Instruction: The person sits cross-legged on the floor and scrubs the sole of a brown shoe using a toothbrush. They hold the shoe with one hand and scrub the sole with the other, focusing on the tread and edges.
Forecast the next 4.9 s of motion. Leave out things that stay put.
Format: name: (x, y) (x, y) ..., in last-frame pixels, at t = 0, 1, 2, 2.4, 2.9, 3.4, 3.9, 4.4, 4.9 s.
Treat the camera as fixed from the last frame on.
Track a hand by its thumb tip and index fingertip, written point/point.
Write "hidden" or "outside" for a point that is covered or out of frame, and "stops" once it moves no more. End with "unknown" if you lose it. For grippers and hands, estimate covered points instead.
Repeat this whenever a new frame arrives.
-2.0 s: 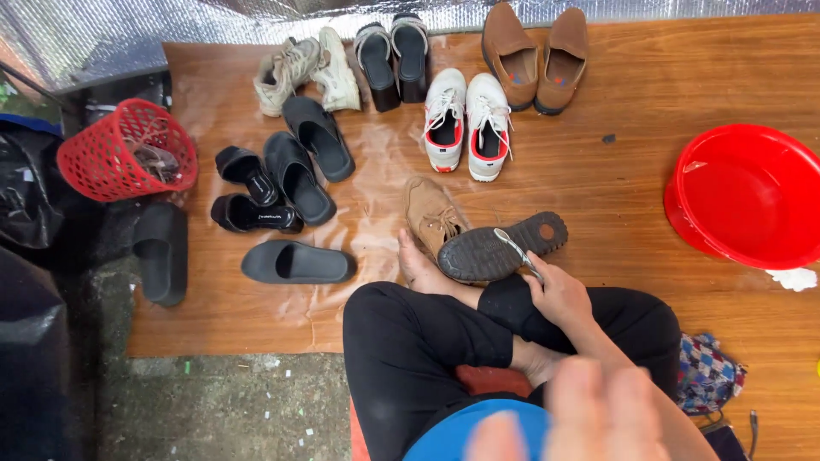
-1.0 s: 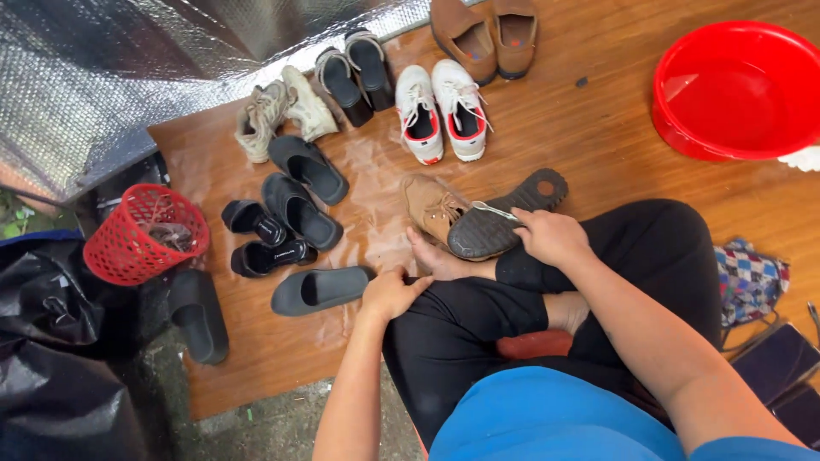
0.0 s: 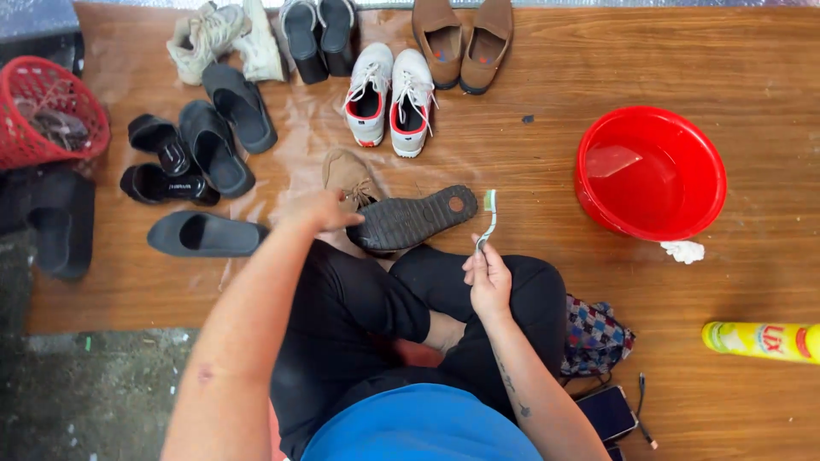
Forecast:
brown lace-up shoe: (410, 220) (399, 204) stops
green and white toothbrush: (489, 224) (481, 193) (415, 190) (466, 204) (468, 208) (455, 201) (459, 204) (423, 193) (414, 192)
left hand: (362, 219)/(342, 202) (379, 198)/(371, 188) (379, 205)/(367, 184) (380, 207)/(370, 184) (383, 213)/(374, 186) stops
right hand: (478, 253)/(475, 235) (477, 220)/(484, 202) (428, 223)/(424, 197) (471, 226)/(471, 207) (471, 228)/(471, 211) (459, 226)/(458, 210) (458, 231)/(459, 218) (435, 226)/(430, 196) (430, 223)/(424, 193)

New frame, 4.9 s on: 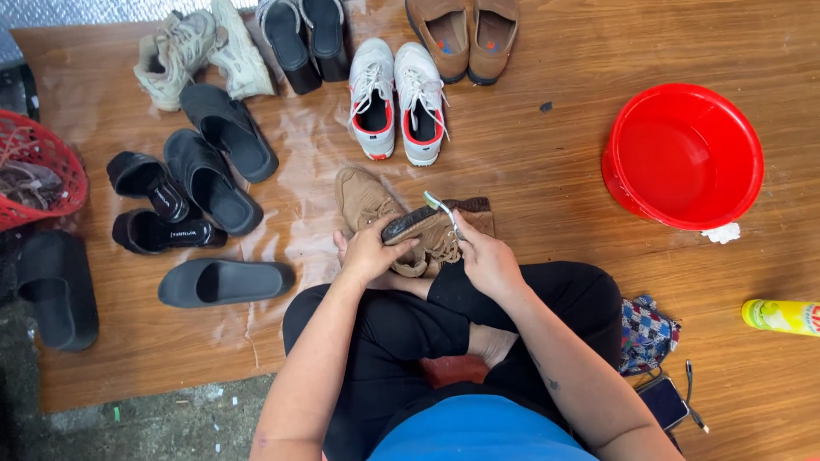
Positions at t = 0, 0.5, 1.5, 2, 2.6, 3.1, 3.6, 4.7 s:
green and white toothbrush: (447, 213) (472, 215) (477, 216) (470, 223) (480, 218) (466, 189) (444, 199) (458, 202)
left hand: (419, 244)/(403, 213) (418, 245)/(403, 213) (416, 243)/(399, 212) (416, 246)/(410, 213) (416, 246)/(410, 212) (416, 247)/(414, 217) (422, 254)/(422, 226) (423, 254)/(423, 228)
right hand: (469, 244)/(458, 212) (484, 246)/(478, 218) (487, 240)/(481, 217) (489, 241)/(482, 233) (493, 236)/(489, 232) (466, 213)/(467, 211) (465, 226)/(466, 220) (469, 231)/(474, 226)

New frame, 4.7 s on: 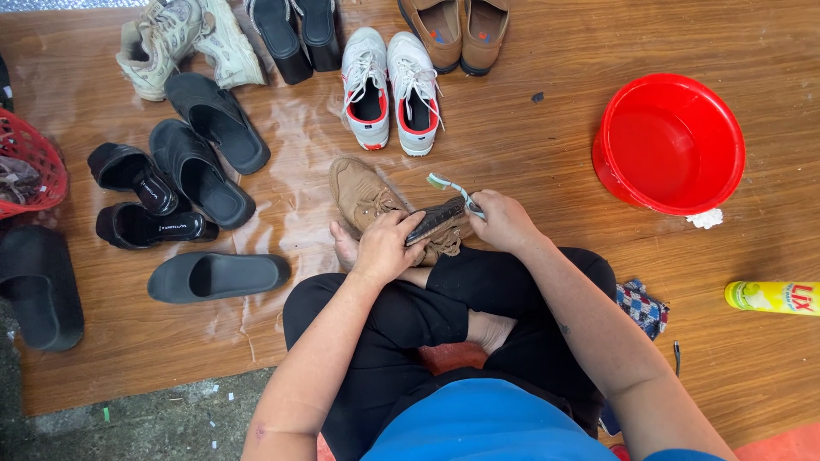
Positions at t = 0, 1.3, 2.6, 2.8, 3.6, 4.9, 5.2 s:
green and white toothbrush: (457, 190) (448, 212) (483, 198) (487, 195) (469, 205) (499, 209) (481, 199)
left hand: (424, 243)/(423, 216) (419, 239)/(414, 210) (411, 236)/(403, 204) (414, 238)/(407, 206) (412, 238)/(403, 206) (412, 226)/(396, 204) (418, 224)/(400, 201)
right hand: (470, 218)/(474, 213) (466, 240)/(458, 208) (487, 234)/(487, 205) (491, 224)/(487, 206) (476, 229)/(474, 215) (501, 223)/(501, 219) (489, 217)/(485, 212)

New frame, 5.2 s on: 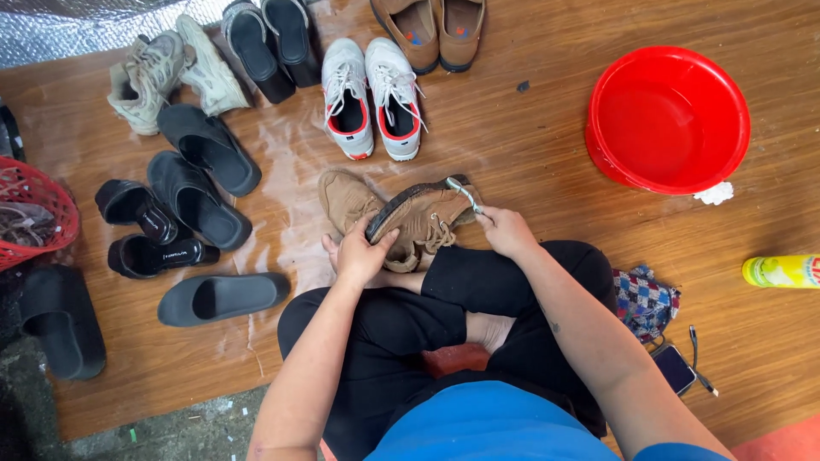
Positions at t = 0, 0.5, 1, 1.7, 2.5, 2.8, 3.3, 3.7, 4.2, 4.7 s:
brown lace-up shoe: (422, 216) (419, 215) (446, 198) (415, 225) (415, 238) (416, 238) (415, 234) (419, 240) (419, 235) (420, 233)
green and white toothbrush: (469, 197) (500, 187) (538, 179) (452, 206) (437, 210) (422, 219) (423, 230) (422, 227) (432, 251) (431, 240)
left hand: (400, 232)/(382, 210) (398, 227)/(376, 213) (390, 226)/(387, 217) (426, 258)/(371, 202) (419, 266)/(384, 208) (421, 265)/(388, 214) (411, 265)/(379, 213) (421, 269)/(392, 223) (417, 263)/(384, 215) (418, 268)/(385, 210)
right hand: (478, 215)/(475, 210) (474, 207)/(493, 199) (504, 181)/(512, 180) (429, 230)/(431, 192) (452, 238)/(442, 208) (440, 252)/(427, 214) (444, 263)/(429, 227) (445, 263)/(428, 229) (450, 283)/(439, 249) (450, 271)/(436, 240)

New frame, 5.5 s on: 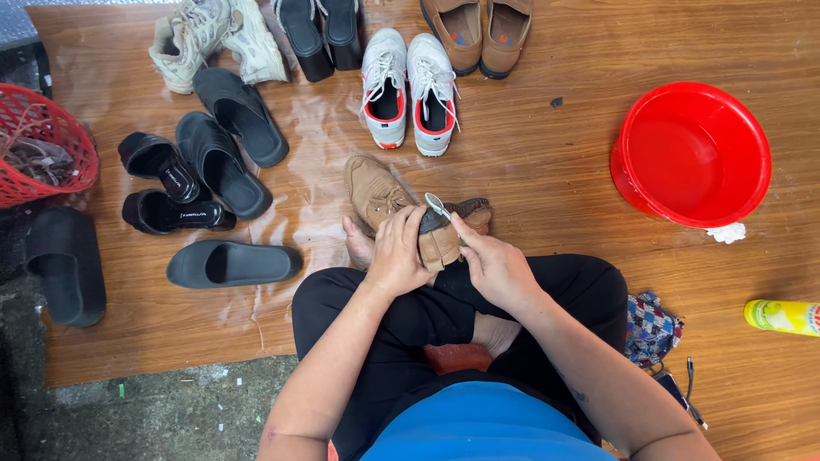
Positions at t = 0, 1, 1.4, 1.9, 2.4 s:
green and white toothbrush: (445, 213) (443, 214) (466, 234) (478, 255) (453, 228)
right hand: (466, 251)/(452, 216) (464, 253)/(453, 219) (475, 270)/(470, 238) (484, 290)/(484, 257) (467, 262)/(460, 229)

